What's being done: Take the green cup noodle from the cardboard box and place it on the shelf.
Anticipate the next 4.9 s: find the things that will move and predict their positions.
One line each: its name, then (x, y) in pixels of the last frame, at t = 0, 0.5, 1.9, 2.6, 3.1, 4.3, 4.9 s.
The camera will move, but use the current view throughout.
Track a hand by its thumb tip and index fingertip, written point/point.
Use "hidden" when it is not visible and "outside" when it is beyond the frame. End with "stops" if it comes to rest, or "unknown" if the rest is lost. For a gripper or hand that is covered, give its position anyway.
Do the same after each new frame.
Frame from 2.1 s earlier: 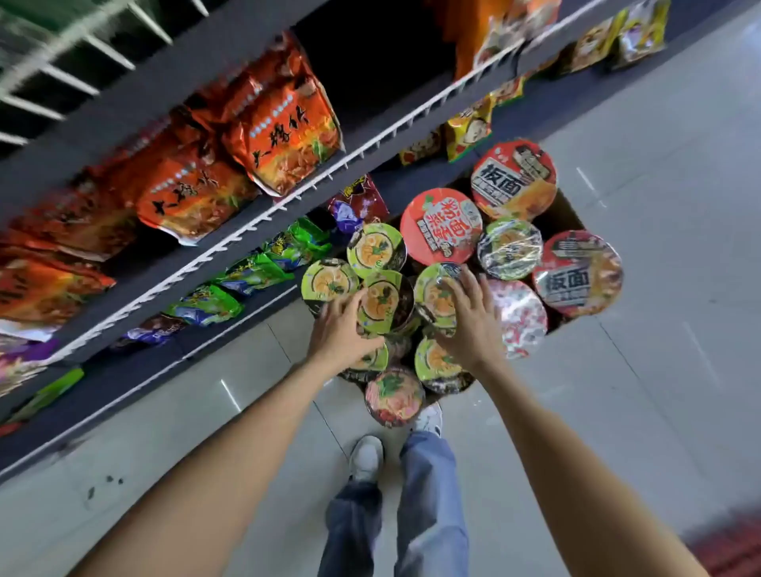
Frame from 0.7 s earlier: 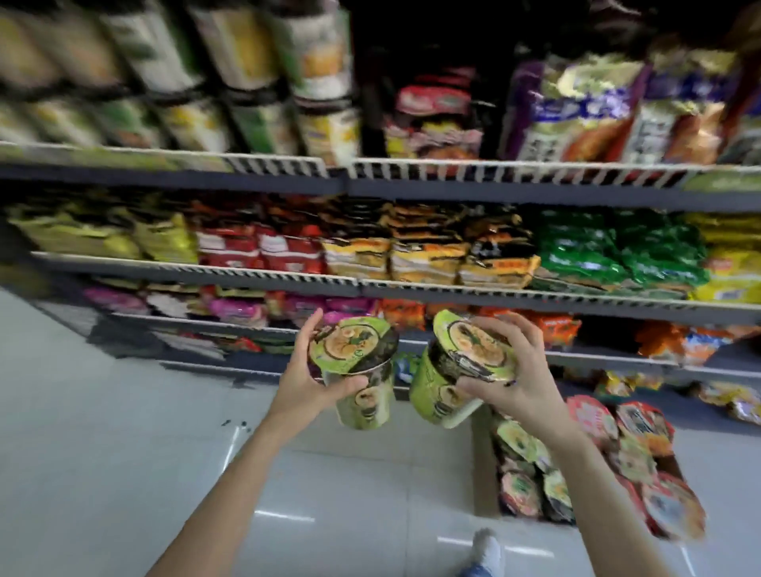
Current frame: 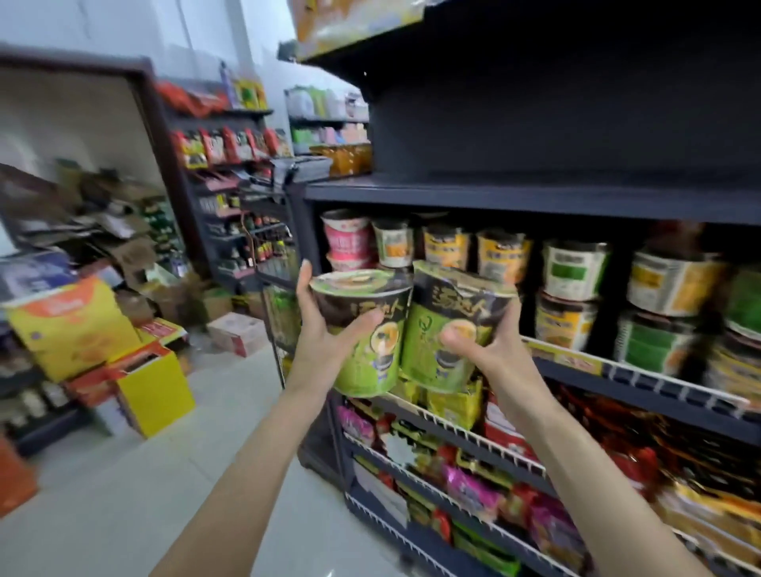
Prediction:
green cup noodle: (363, 331) (322, 164) (343, 157) stops
green cup noodle: (449, 328) (381, 146) stops
left hand: (383, 313)/(313, 255) (329, 159)/(289, 125) (335, 131)/(313, 116) (441, 319)/(456, 315) outside outside outside
right hand: (438, 332)/(491, 270) (365, 145)/(410, 108) (384, 148)/(388, 114) (475, 325)/(480, 320) outside outside unknown

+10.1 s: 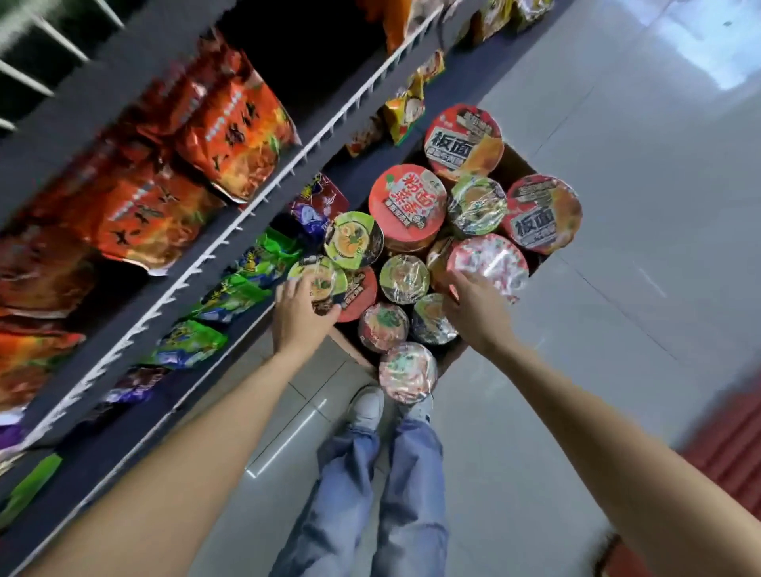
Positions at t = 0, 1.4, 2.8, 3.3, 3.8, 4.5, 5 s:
green cup noodle: (317, 282) (249, 391) hidden hidden hidden hidden hidden
green cup noodle: (477, 205) (447, 399) hidden hidden hidden hidden hidden
left hand: (338, 305)/(320, 280) (320, 472)/(202, 329) unknown
right hand: (449, 299)/(442, 275) (402, 508)/(501, 306) unknown

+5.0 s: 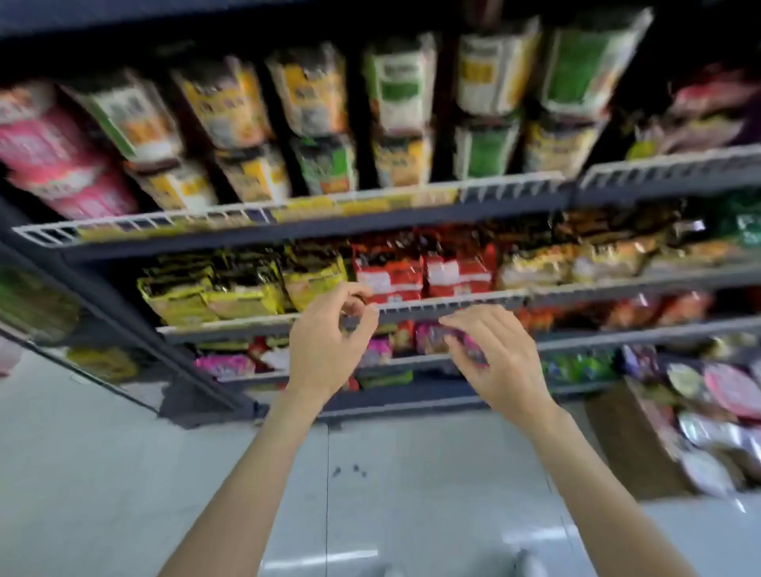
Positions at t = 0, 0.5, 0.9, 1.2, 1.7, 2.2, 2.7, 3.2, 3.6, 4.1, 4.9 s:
green cup noodle: (685, 381) (685, 381) (685, 381) (685, 381) (691, 392) (684, 385) (745, 384) (732, 324) (524, 81) outside outside
green cup noodle: (704, 435) (704, 435) (704, 435) (704, 435) (698, 434) (727, 426) outside outside outside outside outside
left hand: (374, 302)/(373, 293) (613, 483)/(610, 472) (697, 461)/(696, 453) (697, 413)/(691, 400) (694, 415)/(680, 372) (696, 407)/(672, 369) (756, 410)/(730, 359) outside/(697, 254) (591, 63)/outside outside outside
right hand: (449, 330)/(442, 321) (741, 540)/(730, 512) outside (758, 454)/(760, 443) (705, 452)/(698, 419) (709, 438)/(733, 414) outside outside outside outside outside

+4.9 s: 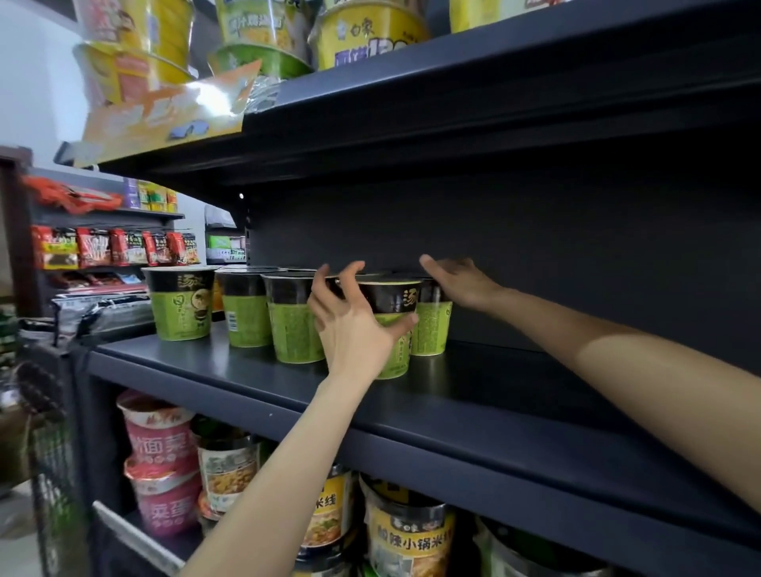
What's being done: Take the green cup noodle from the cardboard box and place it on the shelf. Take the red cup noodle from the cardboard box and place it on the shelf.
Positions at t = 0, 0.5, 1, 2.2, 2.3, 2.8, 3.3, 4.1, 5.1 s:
green cup noodle: (388, 325) (359, 320) stops
green cup noodle: (432, 319) (425, 303) hidden hidden hidden hidden hidden hidden hidden
left hand: (416, 312)/(360, 264) (432, 325)/(437, 312) unknown
right hand: (420, 257)/(427, 260) (489, 303)/(475, 284) unknown

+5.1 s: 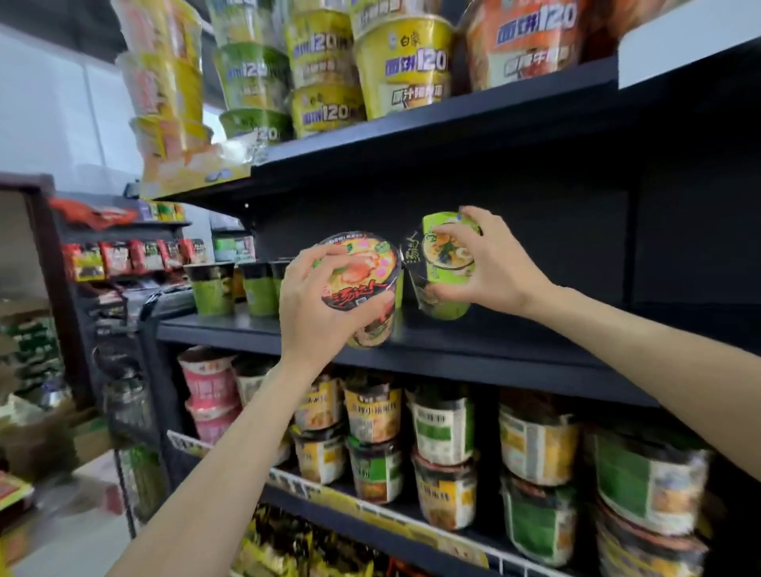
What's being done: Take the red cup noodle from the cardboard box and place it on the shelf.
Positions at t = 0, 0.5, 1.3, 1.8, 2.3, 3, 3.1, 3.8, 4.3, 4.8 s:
red cup noodle: (360, 285) (388, 281) (390, 284) (385, 333) hidden hidden hidden hidden hidden hidden
green cup noodle: (442, 264) (428, 259) (429, 278) (429, 278) hidden hidden hidden hidden hidden hidden
left hand: (386, 289)/(365, 265) (410, 256)/(390, 250) (390, 264)/(380, 241) (486, 521)/(505, 511) outside unknown
right hand: (430, 290)/(437, 230) (404, 240)/(421, 227) (434, 257)/(427, 238) (581, 541)/(567, 518) unknown

